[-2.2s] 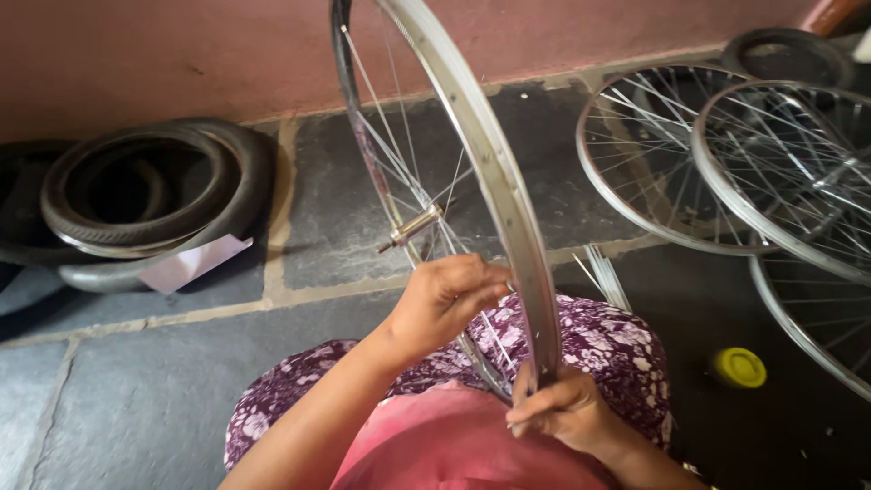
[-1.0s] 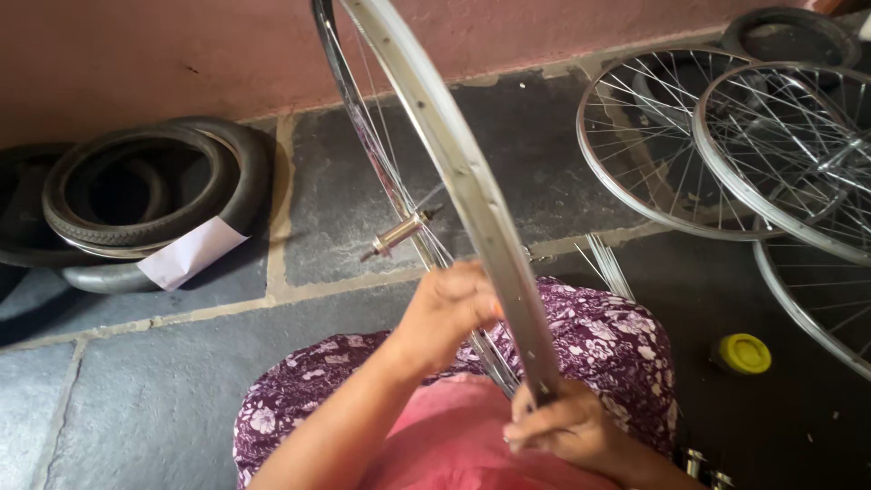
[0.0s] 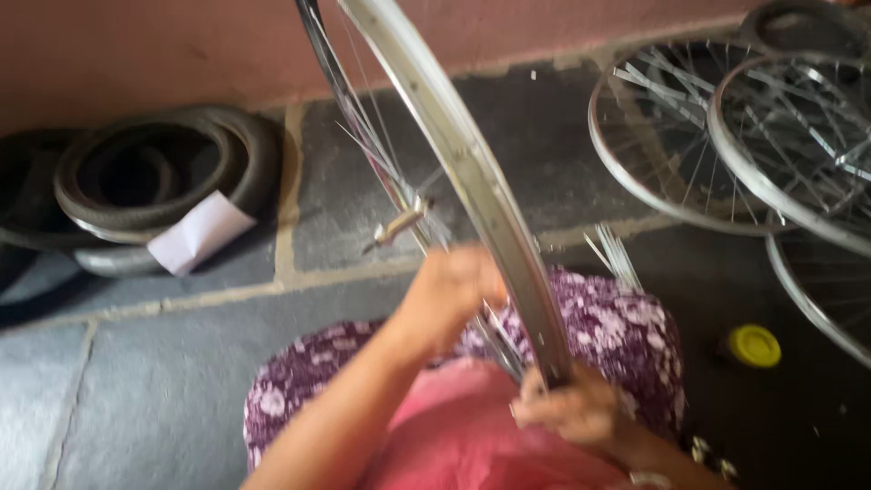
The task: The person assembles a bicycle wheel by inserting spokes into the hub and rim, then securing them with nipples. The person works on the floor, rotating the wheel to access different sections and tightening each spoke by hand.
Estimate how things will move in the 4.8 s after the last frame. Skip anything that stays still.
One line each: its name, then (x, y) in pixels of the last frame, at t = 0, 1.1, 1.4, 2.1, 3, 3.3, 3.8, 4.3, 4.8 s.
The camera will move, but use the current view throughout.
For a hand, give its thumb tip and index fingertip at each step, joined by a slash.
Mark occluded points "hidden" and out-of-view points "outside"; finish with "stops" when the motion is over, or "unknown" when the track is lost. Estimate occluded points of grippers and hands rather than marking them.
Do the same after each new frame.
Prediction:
left hand: (504, 278)/(511, 287) (510, 248)/(516, 246) (513, 244)/(522, 239) (510, 247)/(521, 245) (495, 247)/(514, 246) (495, 253)/(516, 245) (491, 251)/(514, 250) (481, 253)/(502, 248) (485, 265)/(497, 265)
right hand: (531, 428)/(512, 422) (535, 255)/(538, 241) (532, 251)/(532, 236) (531, 257)/(522, 240) (525, 266)/(508, 245) (528, 268)/(512, 247) (535, 304)/(559, 263) (531, 317)/(547, 272) (542, 338)/(536, 300)

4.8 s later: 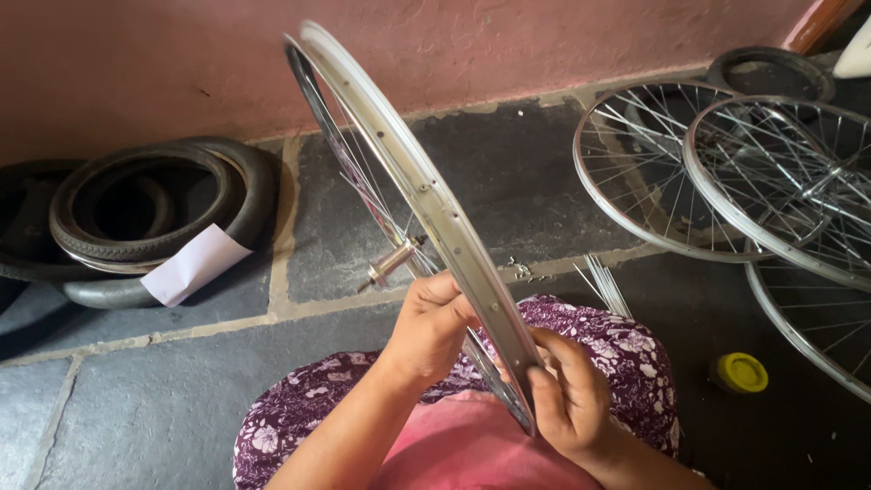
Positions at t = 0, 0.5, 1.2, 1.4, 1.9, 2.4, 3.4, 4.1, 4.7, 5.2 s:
partly laced silver bicycle wheel: (411, 235) (408, 228) (336, 221) (316, 208) (361, 199) (380, 193) (377, 203) (376, 208) (371, 214) (337, 204)
left hand: (480, 294)/(491, 294) (476, 286)/(489, 280) (346, 298)/(310, 210) (229, 284)/(219, 199) (229, 261)/(250, 178) (250, 251)/(280, 164) (287, 320)/(292, 248) (324, 323)/(301, 292) (283, 323)/(314, 264) (246, 365)/(260, 284)
right hand: (537, 366)/(530, 328) (531, 350)/(524, 313) (435, 346)/(430, 335) (422, 293)/(410, 283) (418, 277)/(397, 257) (366, 239)/(369, 237) (368, 195)/(369, 193) (380, 217)/(373, 210) (493, 221)/(485, 204) (550, 275)/(546, 271)

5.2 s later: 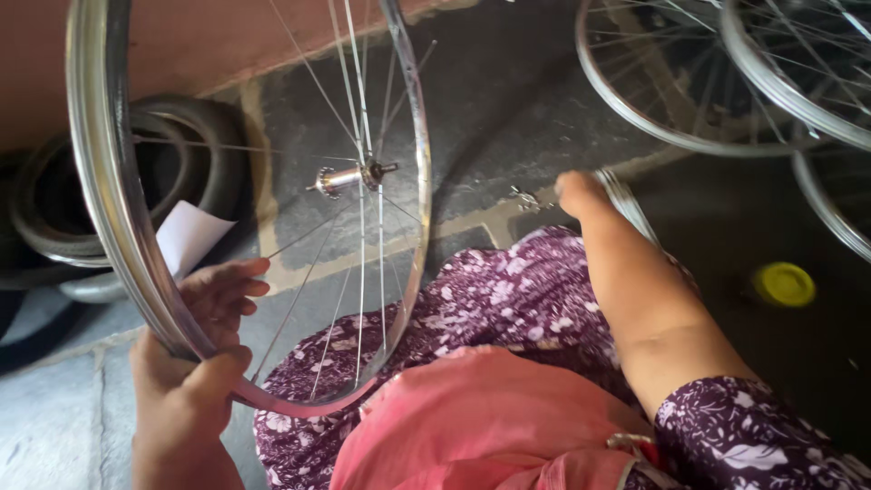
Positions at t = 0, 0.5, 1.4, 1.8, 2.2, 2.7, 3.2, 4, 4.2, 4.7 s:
partly laced silver bicycle wheel: (297, 163) (283, 163) (352, 157) (381, 180) (396, 171) (406, 166) (400, 171) (391, 183) stops
left hand: (238, 359)/(233, 271) (198, 357)/(194, 252) (406, 241)/(391, 204) (474, 283)/(498, 253) (500, 247)/(505, 237) (497, 232)/(510, 236) (484, 222)/(495, 212) stops
right hand: (562, 191)/(557, 187) (551, 191)/(554, 195) (519, 277)/(501, 284) (535, 355)/(528, 354) (540, 359)/(531, 354) (554, 368)/(542, 362) (541, 376)/(535, 372) (512, 239)/(510, 230) (502, 236)/(500, 220) (500, 245)/(484, 227)

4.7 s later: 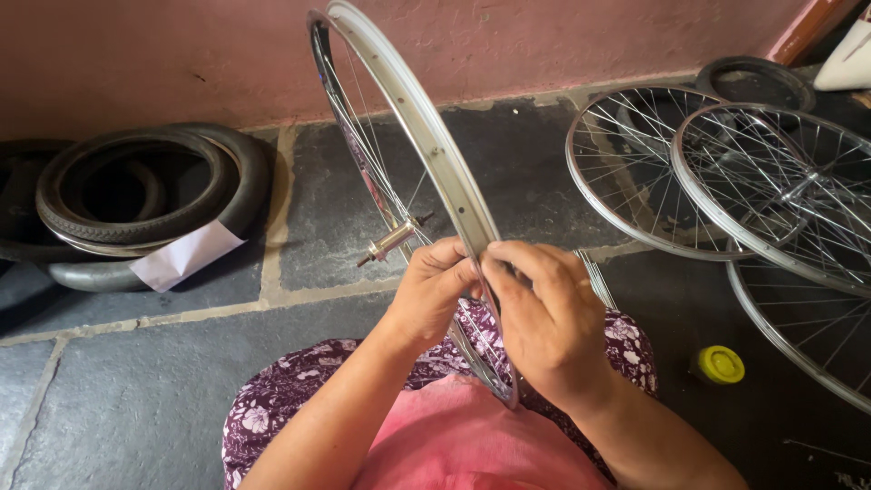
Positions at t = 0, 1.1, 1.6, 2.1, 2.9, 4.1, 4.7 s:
partly laced silver bicycle wheel: (412, 215) (413, 216) (411, 215) (413, 216) (415, 213) (350, 185) (358, 196)
left hand: (481, 265)/(493, 260) (476, 270)/(485, 259) (472, 266)/(488, 268) (472, 269)/(488, 268) (474, 263)/(496, 258) (231, 257)/(242, 192) (238, 291)/(244, 233)
right hand: (496, 277)/(488, 256) (528, 349)/(565, 319) (525, 357)/(557, 330) (526, 360)/(558, 333) (528, 361)/(553, 327) (391, 299)/(373, 290) (418, 121)/(426, 104)

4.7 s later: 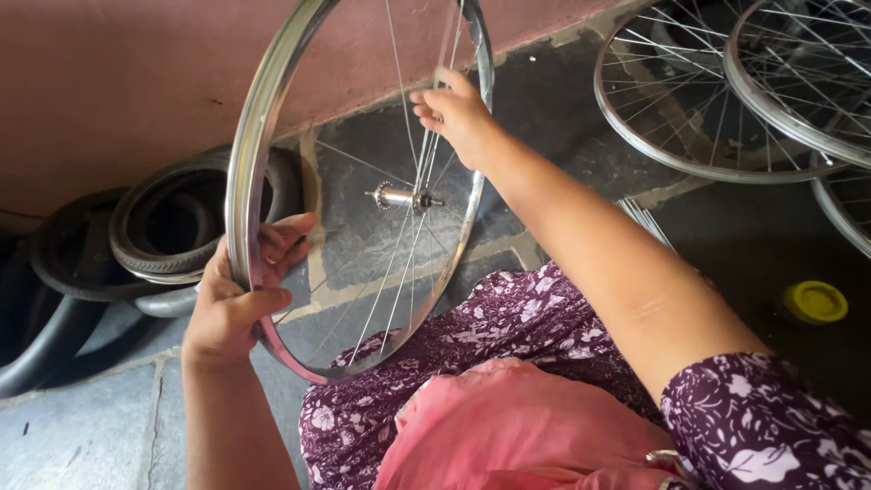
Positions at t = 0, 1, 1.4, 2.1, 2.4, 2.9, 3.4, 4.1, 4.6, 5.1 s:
partly laced silver bicycle wheel: (378, 188) (384, 186) (382, 182) (390, 179) (394, 184) (391, 193) (367, 200) (369, 196) (398, 175) (424, 191)
left hand: (280, 303)/(273, 248) (297, 300)/(290, 243) (316, 301)/(304, 240) (350, 321)/(331, 262) (385, 348)/(368, 314) (377, 249)/(371, 198) (358, 368)/(350, 307) (331, 371)/(324, 292) (414, 270)/(407, 228) (469, 251)/(502, 227)
right hand: (427, 95)/(432, 75) (424, 169)/(425, 151) (403, 207)/(359, 176) (397, 172)/(406, 167) (395, 196)/(386, 188) (394, 214)/(387, 205) (570, 196)/(567, 184) (573, 238)/(575, 237) (519, 296)/(516, 295) (549, 375)/(543, 366)

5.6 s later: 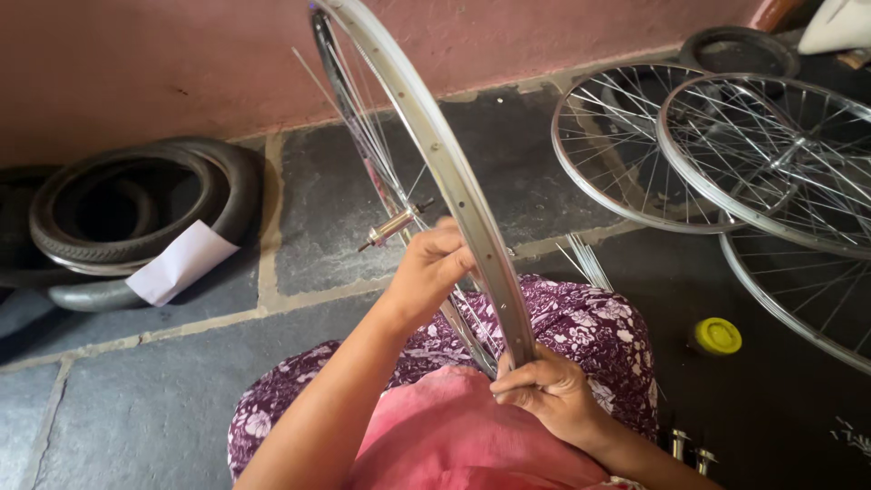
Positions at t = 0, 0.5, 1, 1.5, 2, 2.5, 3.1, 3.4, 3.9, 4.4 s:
partly laced silver bicycle wheel: (414, 201) (417, 206) (422, 201) (412, 205) (409, 205) (408, 206) (405, 206) (405, 205) (396, 208) (401, 213)
left hand: (485, 252)/(490, 265) (487, 258)/(494, 260) (486, 255)/(490, 247) (478, 251)/(488, 249) (489, 253)/(501, 236) (487, 254)/(499, 237) (474, 262)/(491, 240) (479, 249)/(502, 248) (452, 247)/(458, 253) (454, 251)/(455, 250)
right hand: (499, 400)/(497, 390) (544, 371)/(542, 364) (541, 253)/(546, 241) (503, 253)/(503, 239) (505, 258)/(506, 244) (510, 273)/(497, 260) (509, 275)/(490, 259) (514, 274)/(490, 255) (499, 279)/(480, 255) (511, 274)/(494, 240)

